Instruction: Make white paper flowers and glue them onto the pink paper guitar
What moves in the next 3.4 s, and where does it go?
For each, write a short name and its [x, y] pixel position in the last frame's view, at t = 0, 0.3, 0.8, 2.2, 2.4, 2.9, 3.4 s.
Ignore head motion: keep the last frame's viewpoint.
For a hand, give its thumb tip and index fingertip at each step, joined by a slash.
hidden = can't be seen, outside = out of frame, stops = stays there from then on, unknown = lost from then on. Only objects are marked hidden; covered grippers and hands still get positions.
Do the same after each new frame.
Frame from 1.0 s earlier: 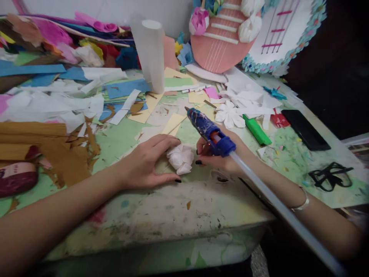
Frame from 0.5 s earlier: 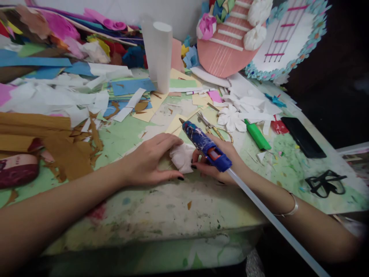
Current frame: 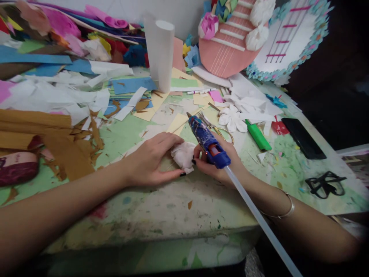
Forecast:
blue hot glue gun: [209, 142] [209, 142] [209, 141] [232, 151] [227, 151] [230, 151] [236, 145]
white paper flower: [183, 156] [184, 155] [184, 156] [183, 151] [183, 150] [183, 150] [182, 147]
left hand: [183, 169]/[185, 146] [184, 162]/[184, 144] [185, 166]/[187, 145] [176, 159]/[189, 144] [176, 158]/[189, 144] [176, 158]/[188, 143] [178, 155]/[186, 138]
right hand: [195, 161]/[201, 152] [195, 162]/[201, 153] [195, 159]/[201, 150] [221, 169]/[222, 167] [219, 172]/[226, 169] [220, 171]/[223, 167] [224, 164]/[222, 159]

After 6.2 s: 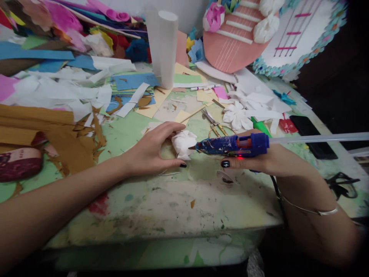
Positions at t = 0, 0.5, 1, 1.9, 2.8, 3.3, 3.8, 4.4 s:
blue hot glue gun: [235, 145] [248, 139] [254, 138] hidden [221, 137] [223, 130] stops
white paper flower: [184, 144] [183, 146] [184, 143] [183, 142] [182, 141] [190, 149] [190, 150] [187, 144]
left hand: [183, 159]/[189, 130] [184, 165]/[190, 131] [184, 156]/[188, 132] [179, 151]/[188, 132] [180, 155]/[187, 127] [187, 162]/[199, 136] [188, 161]/[200, 138] [186, 157]/[197, 131]
right hand: [223, 167]/[219, 159] [231, 159]/[226, 154] [236, 159]/[232, 152] unknown

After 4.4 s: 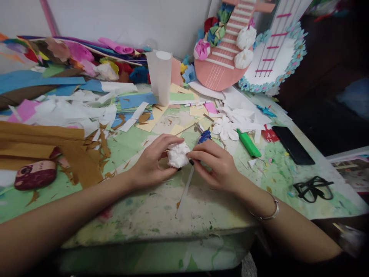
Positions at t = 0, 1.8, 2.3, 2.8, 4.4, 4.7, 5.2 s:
white paper flower: [178, 155] [147, 121] [152, 122] [159, 120] [131, 121] [138, 136] [173, 162]
pink paper guitar: [224, 54] [224, 54] [224, 54] [224, 54] [248, 37] [253, 38] [159, 67]
left hand: [179, 166]/[186, 144] [138, 93]/[149, 99] unknown
right hand: [196, 162]/[187, 159] [163, 106]/[158, 79] [170, 109]/[164, 84] unknown

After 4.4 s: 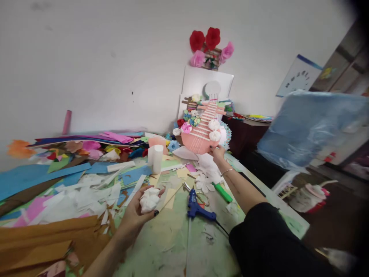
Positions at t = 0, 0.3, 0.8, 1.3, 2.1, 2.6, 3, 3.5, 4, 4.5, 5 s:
white paper flower: [150, 200] [164, 212] [180, 224] [176, 226] [174, 228] [173, 228] [177, 227] [170, 227] [173, 229] [176, 228] [170, 236]
pink paper guitar: [202, 131] [205, 142] [165, 170] [158, 178] [154, 184] [156, 184] [160, 182] [156, 193] stops
left hand: [160, 208]/[153, 186] [173, 219]/[166, 193] [181, 231]/[176, 211] [175, 229]/[174, 214] [179, 244]/[168, 216] [178, 239]/[169, 215] [179, 237]/[175, 218] [179, 236]/[162, 211] [172, 235]/[168, 218] [172, 241]/[171, 218] [162, 247]/[165, 228]
right hand: [216, 143]/[215, 143] [217, 166]/[221, 164] [186, 216]/[190, 210] [183, 223]/[188, 217] [178, 226]/[182, 217] [178, 227]/[181, 219] [180, 230]/[185, 222] [179, 228]/[183, 223] [178, 230]/[182, 224] [179, 231]/[184, 221] [183, 228]/[184, 222]

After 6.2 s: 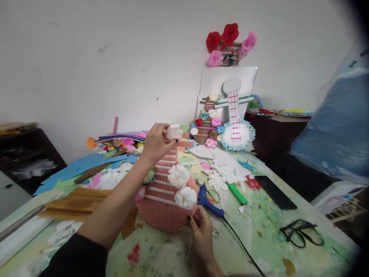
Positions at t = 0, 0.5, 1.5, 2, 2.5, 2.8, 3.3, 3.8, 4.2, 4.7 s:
white paper flower: [175, 132] [170, 160] [160, 220] [157, 220] stops
pink paper guitar: [166, 187] [168, 182] [162, 195] stops
white paper roll: hidden hidden [174, 145] [186, 160] stops
right hand: [187, 214]/[188, 214] [189, 213]/[191, 209] [186, 217]/[187, 212] [171, 214]/[161, 209] [167, 213]/[161, 211] [167, 214]/[162, 213] [166, 218]/[162, 215] [167, 218]/[161, 211] [166, 215]/[160, 214] [164, 217]/[160, 217]

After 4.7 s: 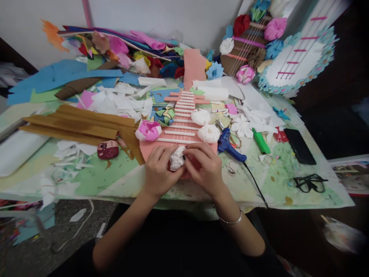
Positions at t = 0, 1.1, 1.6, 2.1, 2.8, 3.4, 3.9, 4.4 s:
blue hot glue gun: [228, 145] [228, 145] [228, 145] [228, 145] [228, 145] [230, 145] [294, 150] [194, 155]
white paper flower: [177, 158] [180, 159] [180, 158] [163, 154] [146, 152] [156, 155] [153, 156] [146, 158]
left hand: [182, 160]/[180, 147] [179, 166]/[182, 149] [180, 167]/[183, 150] [165, 160]/[164, 146] [150, 154]/[146, 142] [160, 158]/[155, 146] [155, 157]/[153, 147] [147, 160]/[145, 151]
right hand: [188, 157]/[183, 155] [188, 166]/[185, 159] [189, 163]/[190, 153] [191, 165]/[190, 156] [238, 160]/[241, 154] [230, 151]/[230, 143] [269, 161]/[278, 156] [193, 165]/[200, 182]

